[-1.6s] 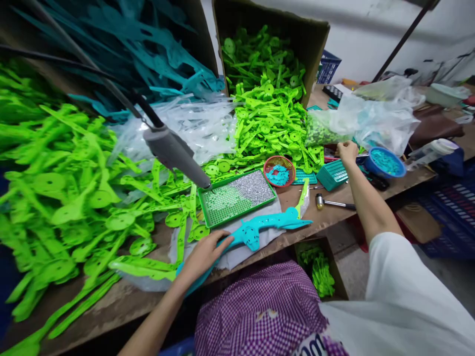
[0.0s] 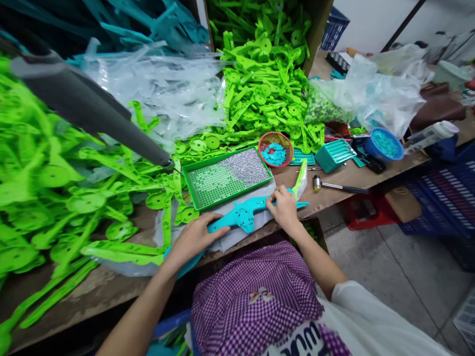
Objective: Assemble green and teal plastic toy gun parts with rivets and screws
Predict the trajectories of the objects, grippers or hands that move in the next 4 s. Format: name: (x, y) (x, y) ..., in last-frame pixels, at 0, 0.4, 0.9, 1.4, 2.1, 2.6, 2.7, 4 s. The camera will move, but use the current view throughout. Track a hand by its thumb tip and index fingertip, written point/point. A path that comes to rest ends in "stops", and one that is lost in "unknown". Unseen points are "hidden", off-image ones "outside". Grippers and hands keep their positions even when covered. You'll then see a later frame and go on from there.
teal toy bow with green limbs: (243, 216) (245, 216) (243, 221) (242, 239) (236, 236) (242, 239) (248, 242) (263, 242)
small mallet with black handle: (334, 186) (334, 186) (334, 186) (334, 186) (334, 186) (339, 191) (319, 209) (325, 208)
left hand: (230, 227)/(225, 218) (231, 226)/(224, 218) (223, 239)/(213, 227) (217, 259)/(225, 237) (207, 259)/(234, 240) (221, 262)/(240, 241) (233, 270)/(248, 242) (253, 269)/(267, 241)
right hand: (268, 199)/(269, 203) (278, 202)/(278, 199) (317, 201)/(318, 194) (322, 192)/(314, 189) (339, 195)/(334, 191) (342, 199)/(337, 200) (330, 216)/(322, 217) (332, 217)/(322, 208)

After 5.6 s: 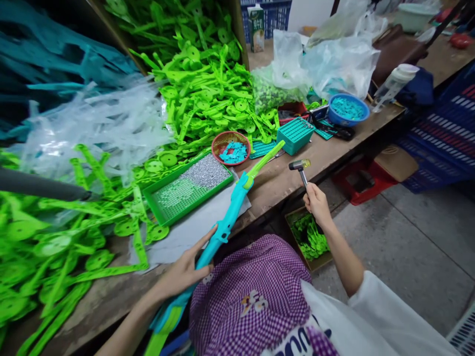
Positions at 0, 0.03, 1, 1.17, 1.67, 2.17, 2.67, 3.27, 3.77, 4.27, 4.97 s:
teal toy bow with green limbs: hidden hidden hidden (231, 223) (223, 231) (221, 241) (236, 217) (242, 202) stops
small mallet with black handle: (304, 180) (303, 180) (284, 192) (269, 200) (285, 198) (279, 200) (276, 200) (242, 232) (228, 231) (212, 241) (170, 263)
right hand: (307, 184)/(299, 187) (306, 185)/(298, 187) (287, 198)/(281, 201) (275, 208)/(271, 212) (287, 204)/(279, 205) (281, 207)/(275, 208) (280, 212)/(272, 210) (245, 237)/(244, 235) (228, 239)/(229, 233) (216, 249)/(221, 244) (171, 268)/(181, 265)

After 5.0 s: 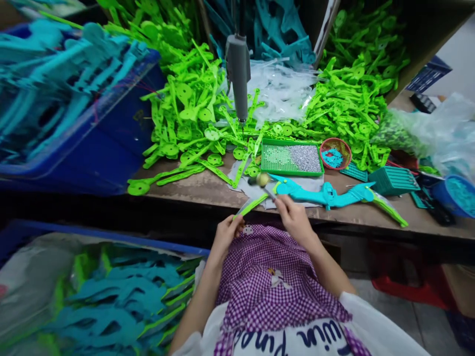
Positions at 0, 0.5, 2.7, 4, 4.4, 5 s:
teal toy bow with green limbs: (327, 196) (328, 194) (337, 185) (320, 184) (305, 194) (305, 193)
small mallet with black handle: (272, 195) (273, 205) (414, 221) (414, 216) stops
left hand: (243, 214)/(243, 223) (243, 213)/(243, 223) (247, 173)/(244, 172) (248, 182)/(242, 186) unknown
right hand: (275, 198)/(270, 201) (278, 213)/(278, 213) (411, 229)/(417, 233) (381, 184)/(378, 185) (387, 183)/(381, 187) (368, 185)/(366, 190)

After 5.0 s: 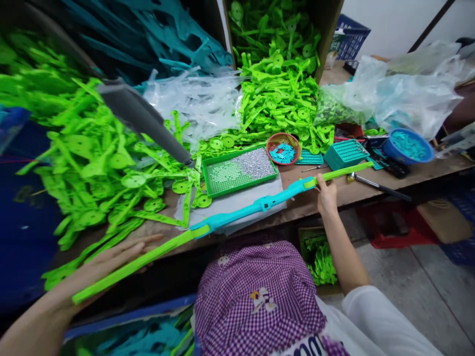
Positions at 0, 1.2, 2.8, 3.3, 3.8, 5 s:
teal toy bow with green limbs: (264, 204) (262, 210) (242, 225) (245, 224) (249, 219) (252, 210)
left hand: (144, 251)/(146, 237) (143, 241)/(136, 243) (96, 294)/(111, 285) (184, 266)/(185, 253) (186, 255)/(180, 249) unknown

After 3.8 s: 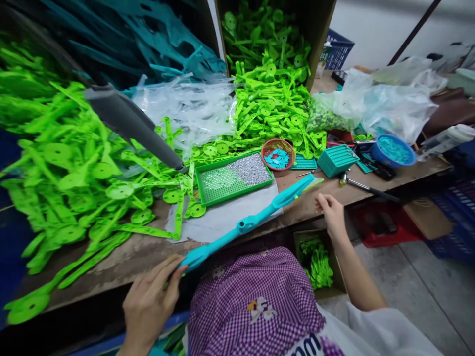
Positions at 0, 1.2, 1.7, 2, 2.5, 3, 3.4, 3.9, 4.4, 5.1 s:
teal toy bow with green limbs: (246, 225) (249, 217) (252, 217) (250, 221) (257, 223) (253, 224) (227, 243) (246, 258) (242, 270) (182, 323)
right hand: (319, 190)/(312, 197) (306, 173)/(298, 172) (311, 182)/(304, 177) (312, 186)/(307, 177) (327, 185)/(326, 178) (333, 191)/(334, 182) (314, 209)/(314, 199) (303, 233)/(302, 229) (296, 236)/(294, 229) (265, 259)/(261, 249)

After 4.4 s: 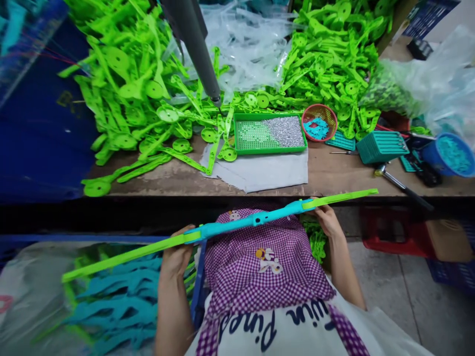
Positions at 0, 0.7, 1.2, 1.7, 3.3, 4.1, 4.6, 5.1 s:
teal toy bow with green limbs: (257, 220) (205, 239) (120, 304) (73, 320) hidden hidden hidden hidden
teal bow body half shell: hidden hidden hidden hidden outside (260, 153) (302, 167) (319, 151)
left hand: (196, 238)/(186, 232) (140, 258)/(136, 265) unknown
right hand: (314, 208)/(312, 202) (286, 213)/(281, 207) (174, 303)/(167, 278) (199, 268)/(201, 265) (211, 167)/(208, 163) (284, 172)/(285, 178) (333, 178)/(339, 180) (351, 157)/(363, 160)

